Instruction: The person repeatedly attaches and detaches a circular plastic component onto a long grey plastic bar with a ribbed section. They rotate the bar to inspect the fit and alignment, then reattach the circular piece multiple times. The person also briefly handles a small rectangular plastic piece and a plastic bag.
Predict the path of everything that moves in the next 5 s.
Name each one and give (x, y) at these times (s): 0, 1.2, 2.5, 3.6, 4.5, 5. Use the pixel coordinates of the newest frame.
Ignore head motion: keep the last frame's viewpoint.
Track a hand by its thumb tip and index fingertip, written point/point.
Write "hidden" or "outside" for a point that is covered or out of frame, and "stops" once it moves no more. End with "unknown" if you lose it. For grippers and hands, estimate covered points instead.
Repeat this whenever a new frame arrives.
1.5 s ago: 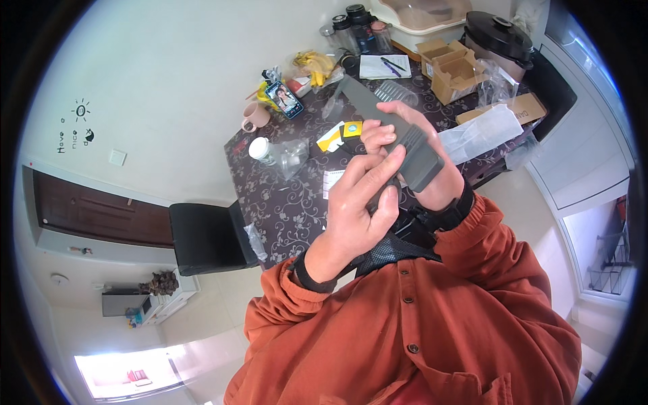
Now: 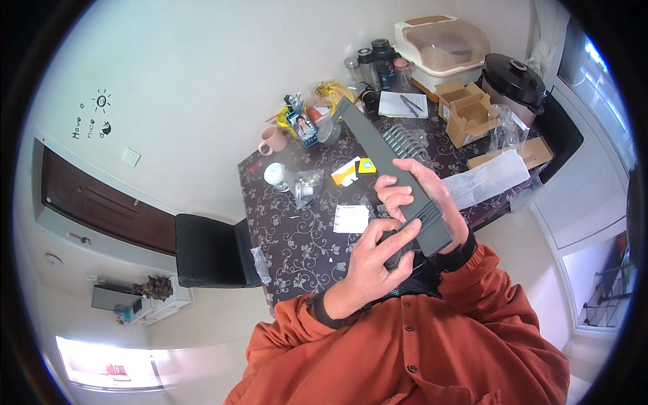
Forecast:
long grey plastic bar with ribbed section: (390, 162) (401, 179) (390, 176) (392, 166) (397, 165) (395, 176)
grey round plastic foot with arm: (397, 248) (378, 246) (376, 240) (378, 243) (386, 241) (378, 233)
grey round plastic foot with arm: (329, 129) (365, 135) (342, 127) (352, 117) (350, 120) (344, 131)
left hand: (405, 255)/(416, 223) (383, 255)/(407, 234) (386, 248)/(409, 231) (384, 251)/(402, 231) (392, 249)/(409, 231) (383, 240)/(394, 216)
right hand: (396, 158)/(396, 178) (400, 167)/(397, 185) (386, 167)/(386, 183) (393, 170)/(392, 184) (396, 166)/(398, 182) (404, 177)/(390, 185)

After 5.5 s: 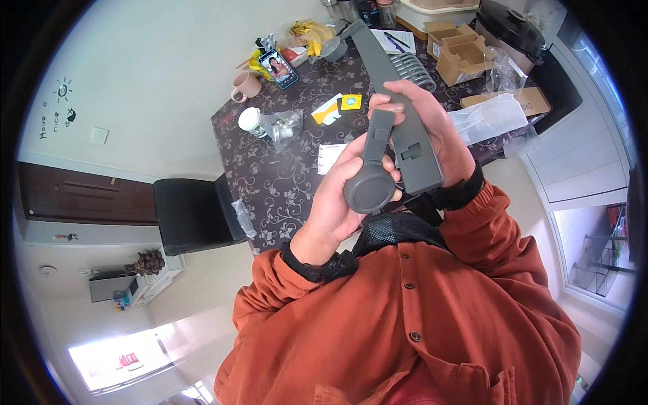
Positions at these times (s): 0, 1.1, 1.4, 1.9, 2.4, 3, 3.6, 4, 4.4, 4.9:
long grey plastic bar with ribbed section: (393, 96) (361, 99) (346, 109) (341, 124) (330, 130) (307, 130) (332, 91) (376, 12) (346, 15) (397, 5)
grey round plastic foot with arm: (371, 180) (300, 189) stops
grey round plastic foot with arm: (335, 47) (269, 71) (265, 82) (255, 84) (246, 92) (231, 93) (230, 82) (297, 109) (351, 131) (366, 135)
left hand: (361, 157)/(384, 130) (285, 142)/(275, 126) (278, 85)/(271, 60) (266, 91)/(263, 68) (256, 97)/(253, 74) (240, 96)/(217, 79) (242, 86)/(227, 66) (295, 87)/(291, 76) (352, 107)/(362, 108) (376, 122)/(362, 105)
right hand: (394, 87)/(390, 103) (387, 123)/(398, 139) (385, 139)/(392, 150) (375, 166)/(378, 171) (360, 175)/(372, 175) (351, 190)/(348, 181) (443, 123)/(412, 128) (364, 109)/(373, 55) (332, 58)/(341, 54) (359, 51)/(370, 57)

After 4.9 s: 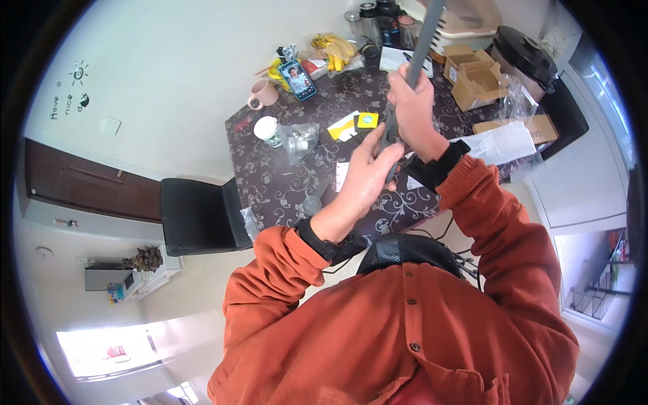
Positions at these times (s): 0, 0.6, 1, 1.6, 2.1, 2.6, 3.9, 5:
long grey plastic bar with ribbed section: (428, 32) (433, 33) (451, 36) (478, 57) (491, 57) (493, 63) (494, 82) (487, 89)
grey round plastic foot with arm: (388, 157) (385, 145) (380, 134) (373, 145) (366, 146) (374, 151) (317, 156) (319, 187)
left hand: (400, 146)/(385, 127) (393, 144)/(387, 123) (394, 138)/(379, 119) (358, 121)/(381, 102) (340, 117)/(379, 96) (351, 120)/(384, 102) (332, 163)/(307, 140) (326, 187)/(317, 171)
right hand: (387, 74)/(397, 81) (386, 83)/(398, 89) (394, 70)/(410, 77) (425, 70)/(435, 73) (454, 62)/(463, 74) (465, 65)/(469, 77) (481, 76)/(480, 87) (454, 94)/(459, 103)

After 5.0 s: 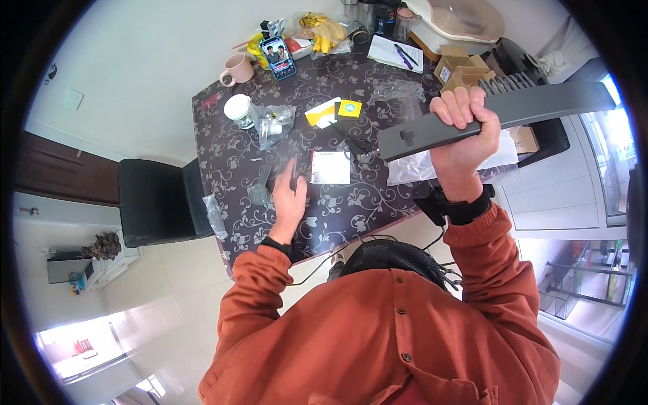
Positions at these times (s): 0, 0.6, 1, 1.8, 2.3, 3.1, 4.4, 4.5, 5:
long grey plastic bar with ribbed section: (511, 107) (548, 137) (551, 135) (552, 128) (549, 119) (551, 135) (560, 132) stops
grey round plastic foot with arm: (294, 177) (410, 159) (409, 161) (408, 157) (403, 159) (411, 154) (432, 150) (431, 146) (436, 148)
left hand: (301, 177)/(292, 160) (416, 169)/(408, 114) (415, 169)/(407, 110) (424, 170)/(407, 108) (417, 169)/(403, 111) (424, 164)/(409, 113) (438, 165)/(436, 101) (438, 164)/(437, 100) (449, 164)/(428, 108)
right hand: (477, 104)/(479, 113) (497, 112)/(506, 114) (489, 107)/(501, 110) (487, 101)/(497, 100) (487, 97)/(498, 98) (482, 108)/(497, 108) (532, 110)/(534, 112) (534, 107)/(534, 109) (516, 110)/(526, 109)

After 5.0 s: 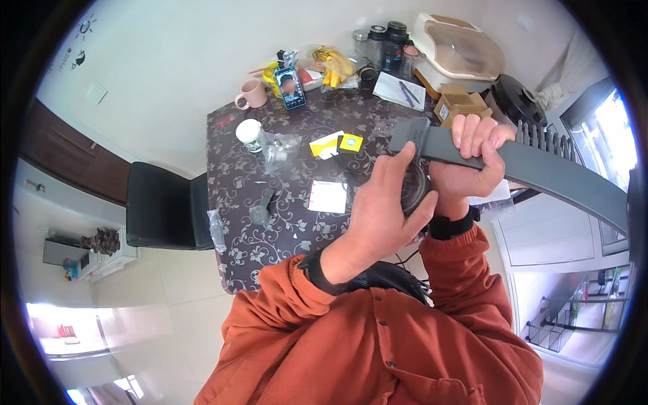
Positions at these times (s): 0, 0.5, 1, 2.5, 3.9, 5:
long grey plastic bar with ribbed section: (532, 165) (529, 159) (522, 163) (468, 168) (484, 169) (490, 185)
grey round plastic foot with arm: (413, 182) (412, 187) (401, 187) (380, 161) (365, 147) (348, 141)
left hand: (425, 196)/(408, 146) (421, 197)/(406, 150) (413, 198)/(398, 150) (389, 177)/(380, 122) (380, 155)/(374, 107) (322, 114)/(354, 95)
right hand: (487, 145)/(497, 144) (482, 144)/(491, 140) (472, 143)/(483, 141) (436, 145)/(439, 121) (448, 140)/(453, 119) (430, 135)/(443, 118)

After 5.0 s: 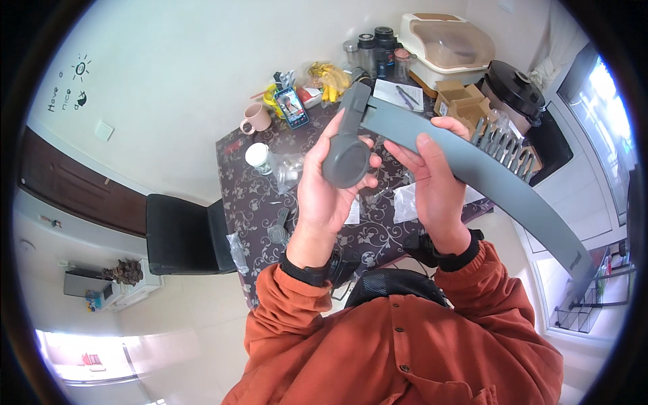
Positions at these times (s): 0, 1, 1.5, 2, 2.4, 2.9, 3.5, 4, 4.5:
long grey plastic bar with ribbed section: (488, 177) (477, 200) (481, 197) (480, 182) (481, 179) (481, 184) (487, 188) (485, 175) (484, 189)
grey round plastic foot with arm: (347, 155) (354, 157) (355, 157) (349, 158) (352, 161) (362, 174) (370, 178) (361, 186) (357, 177)
left hand: (318, 134)/(347, 111) (351, 158)/(344, 116) (364, 161)/(356, 125) (360, 162)/(354, 126) (364, 165)/(355, 128) (373, 176)/(357, 139) (387, 185)/(363, 157) (377, 193)/(356, 168) (372, 182)/(352, 142)
right hand: (423, 138)/(433, 119) (415, 159)/(432, 139) (418, 150)/(429, 132) (413, 146)/(423, 129) (419, 147)/(429, 127) (417, 154)/(425, 132) (428, 153)/(437, 133) stops

